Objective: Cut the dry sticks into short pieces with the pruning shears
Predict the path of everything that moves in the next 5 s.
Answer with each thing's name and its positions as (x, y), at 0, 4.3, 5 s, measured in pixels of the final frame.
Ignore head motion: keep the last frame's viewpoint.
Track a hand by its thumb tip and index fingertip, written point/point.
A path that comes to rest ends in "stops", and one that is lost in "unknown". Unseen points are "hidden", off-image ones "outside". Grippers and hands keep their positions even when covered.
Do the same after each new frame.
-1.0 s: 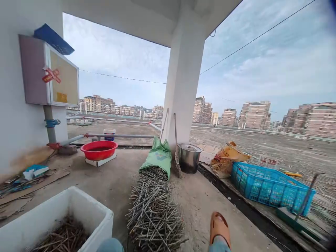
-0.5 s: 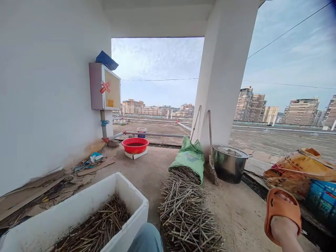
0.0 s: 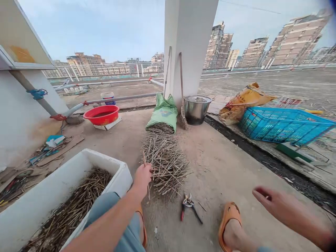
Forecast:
pruning shears: (188, 206) (189, 170) hidden
small bunch of dry sticks: hidden (175, 158) (164, 167)
left hand: (154, 165)/(154, 167) (171, 166)/(175, 170) (163, 162)/(164, 162)
right hand: (246, 190)/(246, 194) (187, 175)/(190, 183) unknown

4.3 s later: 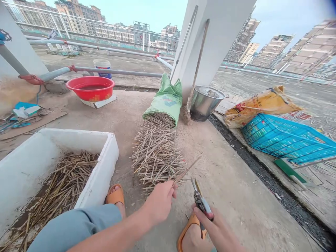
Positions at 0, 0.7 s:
small bunch of dry sticks: (181, 176) (162, 185)
left hand: (174, 188)/(178, 195) (161, 176)/(164, 176)

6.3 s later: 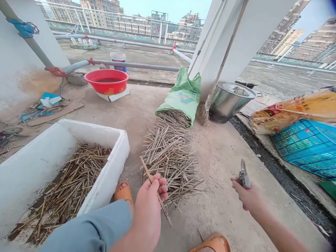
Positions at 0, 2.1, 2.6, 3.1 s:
pruning shears: (244, 178) hidden hidden (219, 243)
small bunch of dry sticks: (155, 190) (190, 228) (189, 223) (181, 214)
left hand: (158, 180)/(159, 176) (194, 209)/(199, 208) (193, 209)/(196, 210) (186, 210)/(192, 220)

